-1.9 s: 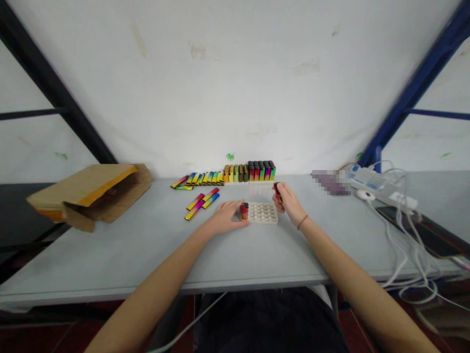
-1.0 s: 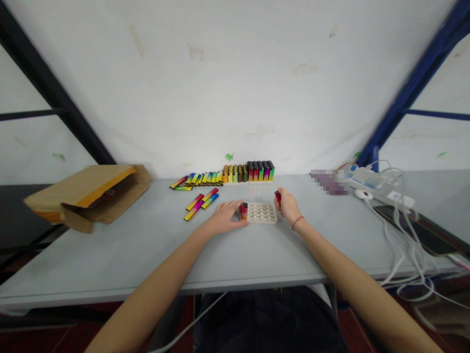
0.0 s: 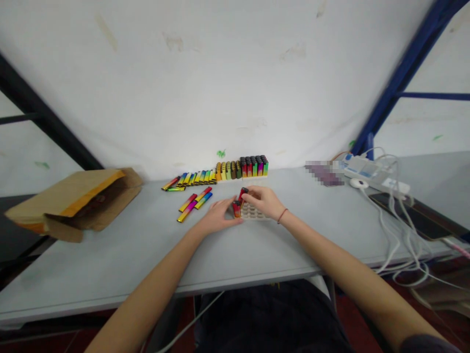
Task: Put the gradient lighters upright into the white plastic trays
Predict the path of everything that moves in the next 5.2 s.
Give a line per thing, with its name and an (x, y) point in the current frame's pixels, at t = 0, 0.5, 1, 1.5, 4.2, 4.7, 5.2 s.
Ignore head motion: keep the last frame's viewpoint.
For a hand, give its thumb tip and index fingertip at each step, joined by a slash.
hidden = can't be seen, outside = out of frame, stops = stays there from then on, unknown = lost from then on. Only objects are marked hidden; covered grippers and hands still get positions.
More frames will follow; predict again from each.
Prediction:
white plastic tray: (252, 212) (251, 212) (253, 212) (253, 213) hidden (246, 192) (243, 187)
red-yellow gradient lighter: (241, 197) (237, 202) (237, 204) (239, 196) hidden (231, 186) (231, 186)
red-yellow gradient lighter: (236, 210) (236, 210) (236, 210) (236, 202) hidden (232, 192) (232, 192)
blue-yellow gradient lighter: (203, 200) (203, 200) (203, 200) (203, 200) (225, 191) (260, 188) (267, 189)
right hand: (242, 196)/(241, 197) (236, 201)/(235, 203) (245, 204)/(238, 208) (235, 204)/(241, 203) (221, 192)/(220, 199) (259, 173)/(261, 192) (264, 169)/(265, 189)

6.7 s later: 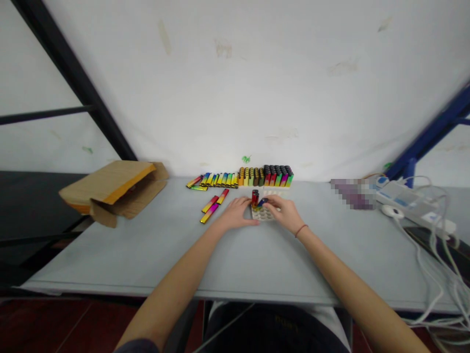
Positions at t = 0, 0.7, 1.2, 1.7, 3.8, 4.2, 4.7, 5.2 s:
magenta-yellow gradient lighter: (210, 213) (210, 213) (227, 206) (247, 198) (281, 207) (273, 204) (256, 206) (254, 207)
right hand: (264, 204)/(261, 202) (252, 199)/(260, 187) unknown

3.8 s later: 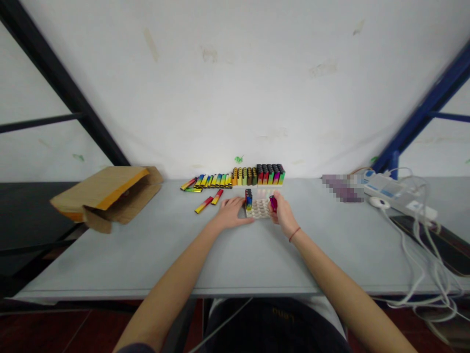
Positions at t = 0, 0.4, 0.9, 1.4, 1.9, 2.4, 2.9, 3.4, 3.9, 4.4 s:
magenta-yellow gradient lighter: (274, 204) (265, 201) (250, 205) stops
red-yellow gradient lighter: (203, 205) (203, 205) (203, 205) (203, 205) (207, 202) (214, 193) (220, 199) (221, 201) (220, 201) (224, 198)
left hand: (254, 220)/(247, 200) (253, 221)/(248, 200) (252, 222)/(247, 201) (253, 221)/(247, 202) (209, 197)/(206, 198) (216, 183)/(215, 192) (214, 187)/(221, 202) (216, 193)/(221, 203) (215, 194)/(220, 204) (223, 184)/(228, 190)
right hand: (272, 190)/(267, 208) (261, 203)/(260, 200) (250, 207)/(248, 203) (252, 214)/(254, 201) (266, 220)/(267, 199) stops

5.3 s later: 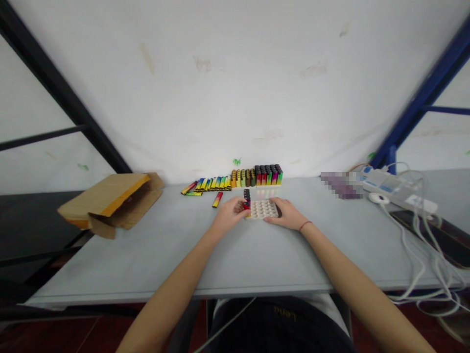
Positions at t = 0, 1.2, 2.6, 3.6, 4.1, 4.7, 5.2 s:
white plastic tray: (261, 210) (261, 210) (261, 211) (261, 210) (246, 216) (240, 213) (239, 215)
red-yellow gradient lighter: (217, 199) (214, 195) (226, 204) (228, 204) (229, 204) (227, 196) (229, 196)
left hand: (250, 212)/(246, 203) (221, 191)/(219, 194) (223, 196)/(228, 207) (225, 193)/(230, 206) (226, 193)/(233, 201) (234, 195)/(227, 194) (234, 197)/(230, 192)
right hand: (265, 219)/(267, 201) (268, 221)/(268, 204) (269, 221)/(268, 205) (262, 222)/(270, 209) (252, 228)/(257, 225) (258, 216)/(254, 206) (255, 218)/(252, 202)

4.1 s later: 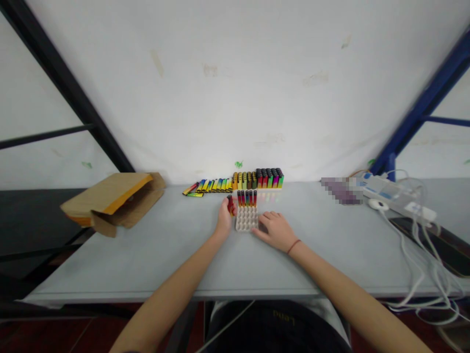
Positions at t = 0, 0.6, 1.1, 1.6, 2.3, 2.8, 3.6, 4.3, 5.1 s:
red-yellow gradient lighter: (231, 205) (229, 197) (231, 197) (239, 201) (258, 201) (254, 197) (257, 200) (270, 199) (270, 199)
red-yellow gradient lighter: (190, 188) (190, 188) (190, 188) (190, 188) (190, 188) (190, 188) (190, 188) (195, 196) (200, 204)
left hand: (228, 195)/(234, 202) (236, 197)/(229, 196) (236, 198)/(231, 194) (242, 201)/(242, 193) (259, 205)/(259, 199) (257, 197)/(255, 193) (261, 206)/(257, 204) (199, 189)/(196, 183) (203, 208)/(199, 204)
right hand: (252, 230)/(258, 227) (258, 218)/(255, 208) (255, 221)/(253, 204) (253, 224)/(253, 204) (265, 225)/(264, 200) (264, 226)/(264, 202) stops

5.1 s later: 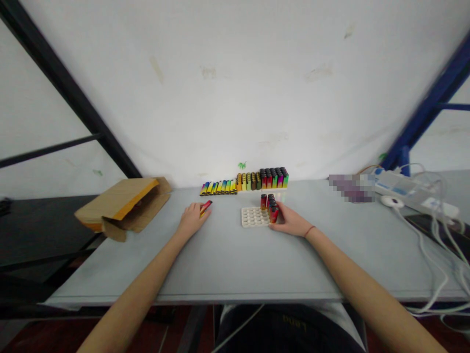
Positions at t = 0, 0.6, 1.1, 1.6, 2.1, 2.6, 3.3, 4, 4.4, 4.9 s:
white plastic tray: (258, 217) (258, 217) (269, 212) (270, 212) (269, 212) (270, 213) (271, 216) (266, 214) stops
red-yellow gradient lighter: (206, 207) (233, 195) (251, 195) (251, 199) (249, 199) (252, 198) (273, 199) stops
green-yellow gradient lighter: hidden hidden (219, 212) (219, 212) (219, 212) (219, 212) (219, 212) (225, 210) (227, 209) (248, 196)
left hand: (208, 211)/(205, 206) (233, 198)/(232, 194) (258, 192)/(255, 199) (254, 198)/(254, 203) (252, 198)/(252, 203) (259, 197)/(254, 192) (274, 206)/(274, 194) (230, 198)/(228, 193) (227, 211)/(226, 211) (245, 196)/(244, 193)
right hand: (270, 227)/(268, 205) (269, 226)/(269, 202) (280, 222)/(279, 199) (280, 222)/(279, 198) (279, 222)/(279, 197) (279, 223)/(279, 199) stops

